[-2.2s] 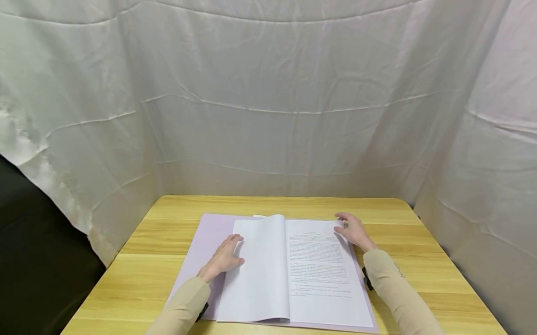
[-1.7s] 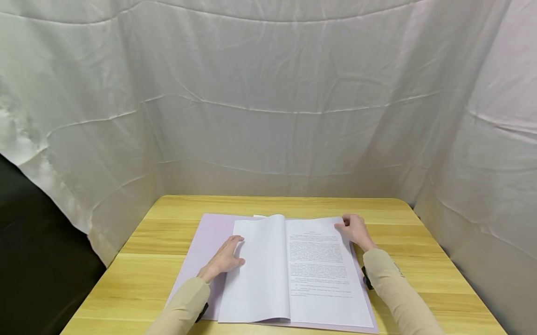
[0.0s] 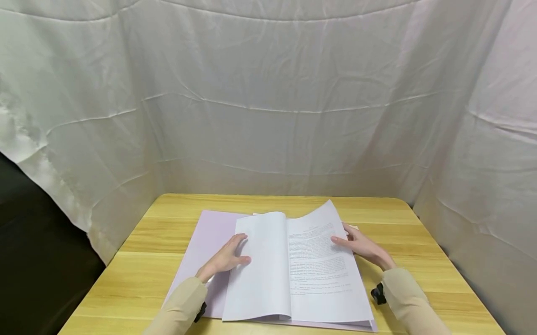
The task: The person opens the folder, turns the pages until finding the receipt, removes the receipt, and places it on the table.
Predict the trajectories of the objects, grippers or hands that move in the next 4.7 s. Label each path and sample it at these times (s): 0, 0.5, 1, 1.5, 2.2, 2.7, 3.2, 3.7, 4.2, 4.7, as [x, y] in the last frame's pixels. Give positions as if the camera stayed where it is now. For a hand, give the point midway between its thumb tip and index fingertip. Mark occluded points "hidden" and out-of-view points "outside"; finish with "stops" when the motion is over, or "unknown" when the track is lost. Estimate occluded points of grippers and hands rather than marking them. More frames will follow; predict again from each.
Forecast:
printed white page: [322, 264] [322, 264] [320, 262] [316, 261] [310, 260] [296, 257] [291, 258] [286, 258] [281, 257] [275, 259]
left hand: [250, 247] [251, 246] [254, 245] [258, 245] [265, 241] [272, 238] [275, 233] [272, 233] [272, 235] [265, 238]
right hand: [331, 230] [336, 230] [332, 228] [328, 228] [321, 226] [314, 227] [310, 229] stops

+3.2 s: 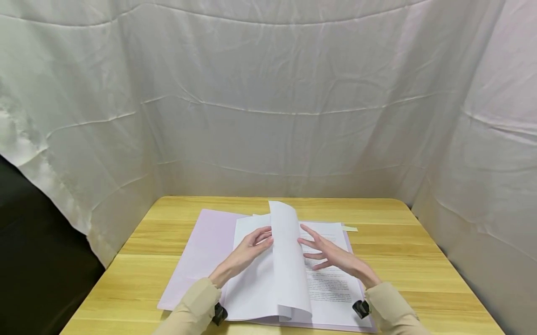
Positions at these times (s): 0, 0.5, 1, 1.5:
printed white page: [290, 259] [285, 258] [280, 258] [275, 260]
left hand: [274, 234] [271, 234] [271, 236] [264, 239]

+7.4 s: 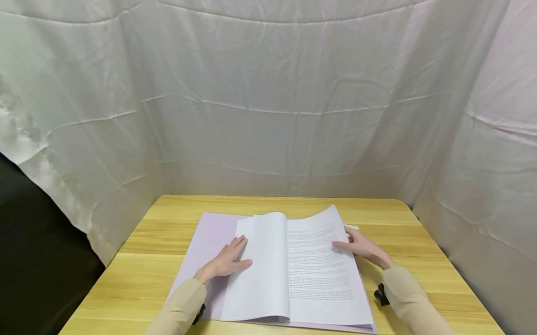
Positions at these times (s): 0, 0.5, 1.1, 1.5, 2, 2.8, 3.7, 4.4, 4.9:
printed white page: [322, 266] [322, 265] [321, 263] [319, 263] [313, 262] [302, 265] [297, 259] [290, 259] [287, 258]
right hand: [333, 237] [333, 235] [333, 230] [331, 228] [323, 224] [316, 224] [310, 226] stops

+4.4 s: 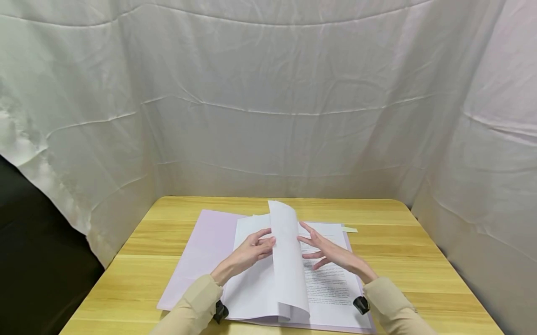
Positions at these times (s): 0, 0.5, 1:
printed white page: [289, 260] [286, 259] [277, 259]
left hand: [276, 235] [273, 238] [264, 240]
right hand: [307, 228] [307, 229] [316, 234]

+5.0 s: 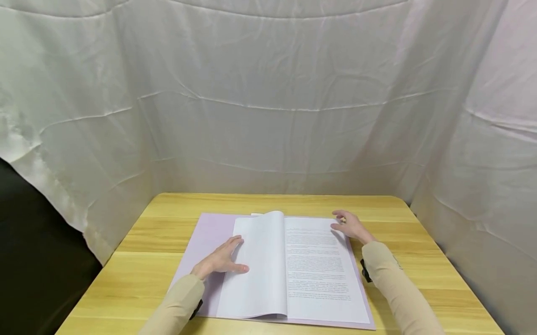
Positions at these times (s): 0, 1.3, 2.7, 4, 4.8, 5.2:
printed white page: [319, 268] [320, 265] [321, 263] [314, 260] [304, 262] [297, 259]
left hand: [247, 255] [246, 256] [247, 256] [252, 252] [263, 244] [269, 241]
right hand: [334, 220] [338, 214] [335, 239] [330, 221] [315, 225] [307, 228]

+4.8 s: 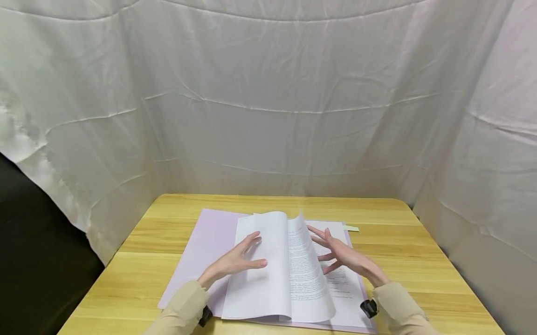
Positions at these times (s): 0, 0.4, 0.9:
printed white page: [306, 264] [300, 261] [289, 260]
left hand: [265, 246] [271, 242] [274, 239]
right hand: [317, 227] [309, 230] [305, 233]

